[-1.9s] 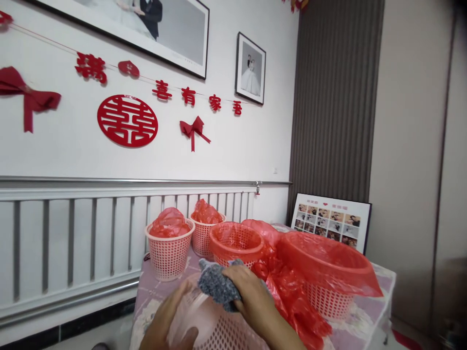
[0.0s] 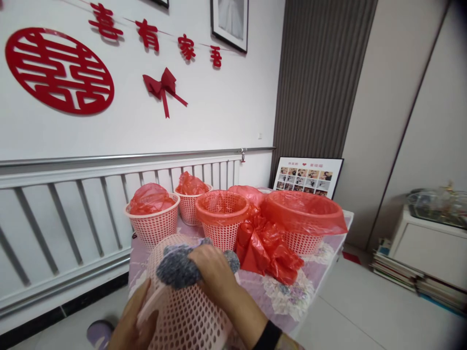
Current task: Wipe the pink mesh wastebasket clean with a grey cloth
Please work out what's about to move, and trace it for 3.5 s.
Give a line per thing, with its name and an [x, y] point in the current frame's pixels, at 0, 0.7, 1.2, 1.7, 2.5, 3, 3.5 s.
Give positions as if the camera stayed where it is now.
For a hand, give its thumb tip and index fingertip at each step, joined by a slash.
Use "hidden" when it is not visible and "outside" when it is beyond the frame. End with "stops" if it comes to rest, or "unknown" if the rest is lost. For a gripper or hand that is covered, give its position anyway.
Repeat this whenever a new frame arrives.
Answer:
pink mesh wastebasket: hidden [184, 298] [180, 304] [189, 302] [182, 301] [168, 307] hidden
grey cloth: [181, 266] [217, 266] [226, 304] [208, 262] [226, 290] [224, 319] [196, 261]
right hand: [194, 267]/[187, 261] [223, 274]/[221, 264] [228, 296]/[230, 287] [221, 272]/[213, 259] [230, 295]/[228, 282] [227, 314]/[226, 301] [210, 268]/[201, 256]

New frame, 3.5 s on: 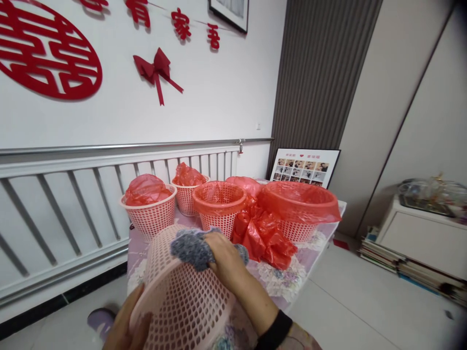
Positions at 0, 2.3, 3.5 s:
grey cloth: [194, 249] [216, 262] [201, 257]
right hand: [208, 256]/[199, 245] [223, 272]/[220, 262] [212, 266]/[207, 251]

